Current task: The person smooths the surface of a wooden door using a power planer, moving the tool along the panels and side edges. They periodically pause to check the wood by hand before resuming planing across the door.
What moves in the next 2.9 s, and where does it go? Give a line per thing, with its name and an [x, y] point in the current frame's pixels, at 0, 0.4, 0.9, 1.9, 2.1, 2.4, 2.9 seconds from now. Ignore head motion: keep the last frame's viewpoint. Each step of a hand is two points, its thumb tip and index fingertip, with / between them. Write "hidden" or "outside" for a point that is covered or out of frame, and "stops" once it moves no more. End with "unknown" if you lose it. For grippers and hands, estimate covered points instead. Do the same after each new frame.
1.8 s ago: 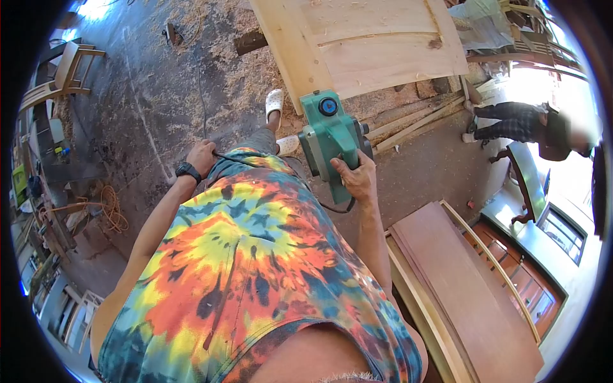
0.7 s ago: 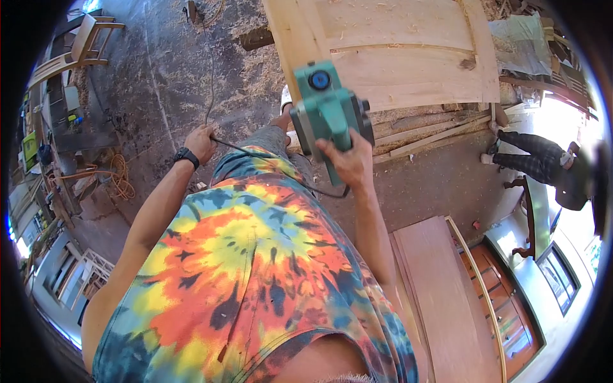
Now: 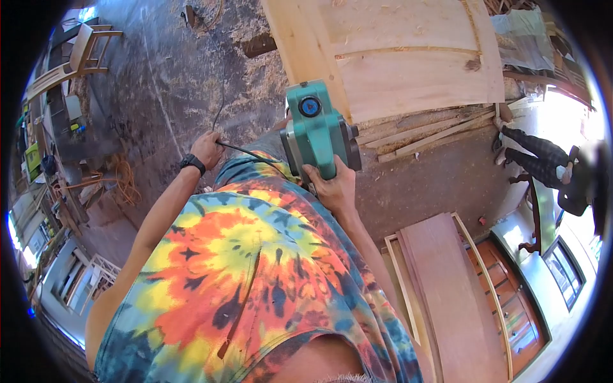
green electric power planer: [318, 134] [315, 89] [409, 69] [419, 35] [421, 39] [421, 43] [426, 47]
black power cord: [255, 155] [256, 148] [289, 130] [340, 134] [339, 127] [342, 109] [330, 96]
left hand: [220, 145]/[217, 143] [213, 135]/[210, 132] [234, 133]/[232, 125] [289, 161]/[301, 142] [303, 166]/[313, 141] [323, 162]/[329, 137] [301, 143]/[297, 132]
right hand: [308, 164]/[320, 166] [299, 110]/[315, 104] [391, 72]/[405, 69] [413, 39]/[422, 41] [415, 37]/[425, 42] [413, 38]/[427, 40] [419, 53]/[440, 37]

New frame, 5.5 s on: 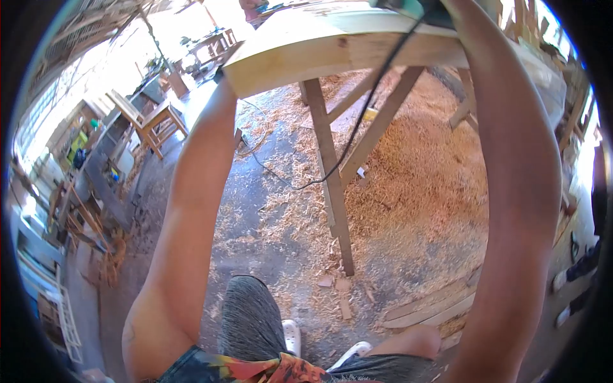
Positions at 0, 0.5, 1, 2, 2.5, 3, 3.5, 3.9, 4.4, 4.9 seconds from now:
green electric power planer: hidden outside outside outside outside outside [406, 2] [412, 8] outside outside

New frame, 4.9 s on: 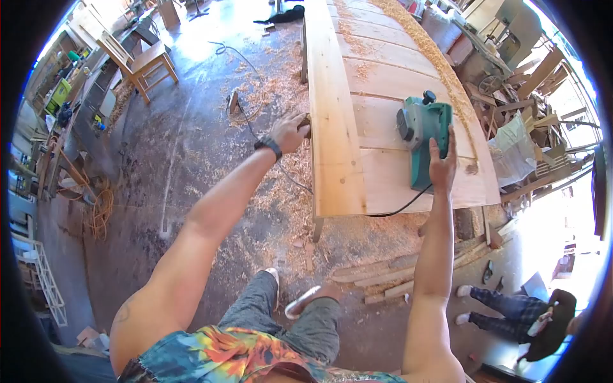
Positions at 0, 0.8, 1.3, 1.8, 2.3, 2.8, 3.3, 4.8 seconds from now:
green electric power planer: [425, 132] [426, 126] [406, 130] [344, 122] [339, 78] [335, 38] [330, 17] outside
black power cord: [391, 213] [424, 196] [360, 242] [253, 241] [244, 176] [260, 124] [274, 87] [285, 40]
left hand: [307, 126]/[303, 115] [421, 190]/[412, 176] [338, 237]/[322, 238] [174, 195]/[174, 194] [180, 139]/[178, 139] [208, 88]/[205, 92] [231, 53]/[225, 56] [259, 21]/[252, 24]
right hand: [435, 140]/[450, 128] [443, 106]/[433, 114] [413, 111]/[414, 122] [346, 131]/[357, 137] [342, 86]/[350, 89] [335, 41]/[342, 44] [328, 17]/[334, 21] outside

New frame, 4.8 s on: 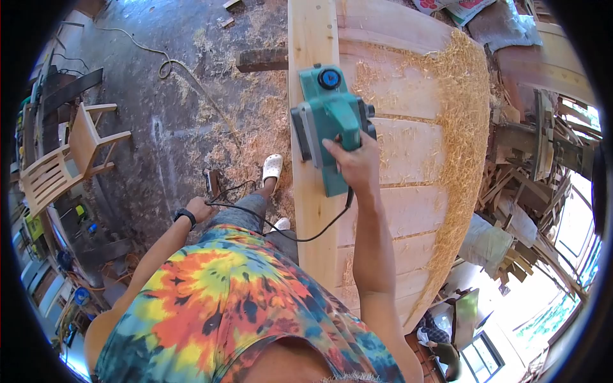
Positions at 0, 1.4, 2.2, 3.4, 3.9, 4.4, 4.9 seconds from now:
green electric power planer: [331, 123] [325, 257] [303, 315] [305, 269] [302, 258] [294, 219] [308, 104]
black power cord: [268, 224] [236, 197] [258, 295] [242, 248] [249, 235] [257, 209] [225, 180]
left hand: [216, 207]/[207, 210] [174, 209]/[177, 213] [229, 264]/[228, 256] [203, 233]/[194, 227] [208, 235]/[199, 230] [218, 230]/[210, 227] [220, 237]/[216, 239]
right hand: [327, 143]/[337, 143] [324, 234]/[329, 212] [298, 338]/[303, 333] [295, 297]/[303, 290] [294, 279]/[302, 276] [287, 229]/[297, 228] [306, 67]/[321, 61]

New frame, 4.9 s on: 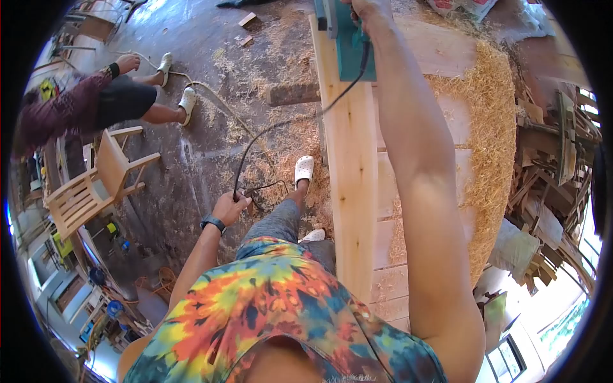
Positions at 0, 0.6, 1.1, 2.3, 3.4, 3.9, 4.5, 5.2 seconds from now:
green electric power planer: [347, 29] [363, 222] [353, 320] [336, 367] [344, 369] [348, 364] [346, 338] [351, 281]
black power cord: [263, 132] [274, 219] [272, 287] [286, 336] [297, 346] [295, 341] [288, 316] [290, 285]
left hand: [249, 199]/[242, 205] [223, 242]/[221, 247] [247, 292]/[244, 287] [266, 323]/[260, 319] [282, 341]/[274, 335] [272, 338]/[262, 333] [248, 312]/[235, 306] [240, 296]/[228, 293]
right hand: [345, 0]/[352, 0] [359, 229]/[368, 222] [351, 327]/[357, 323] [328, 375]/[333, 372] [338, 380]/[343, 377] [341, 375]/[346, 371] [338, 352]/[344, 347] [348, 292]/[353, 290]

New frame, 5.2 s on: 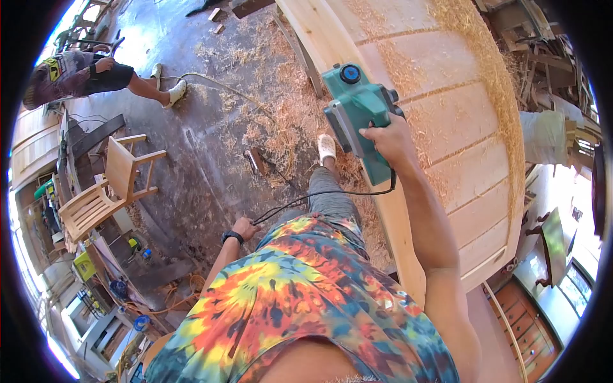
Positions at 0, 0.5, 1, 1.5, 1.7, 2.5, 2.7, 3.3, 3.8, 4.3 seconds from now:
green electric power planer: [362, 115] [328, 50] outside outside outside outside outside [394, 235] [405, 326] [417, 348]
black power cord: [316, 194] [302, 162] [285, 110] [270, 86] [267, 67] [269, 63] [284, 121] [284, 251] [341, 307] [395, 350]
left hand: [263, 226]/[252, 229] [252, 200]/[242, 203] [242, 157]/[232, 170] [238, 137]/[232, 149] [235, 126]/[230, 138] [237, 148]/[234, 157] [243, 194]/[234, 205] [242, 256]/[241, 256] [320, 275]/[319, 273] [416, 342]/[430, 335]
right hand: [365, 131]/[371, 130] [328, 63]/[335, 61] outside outside outside outside outside [400, 239]/[408, 235] [403, 332]/[410, 325] [409, 356]/[414, 350]

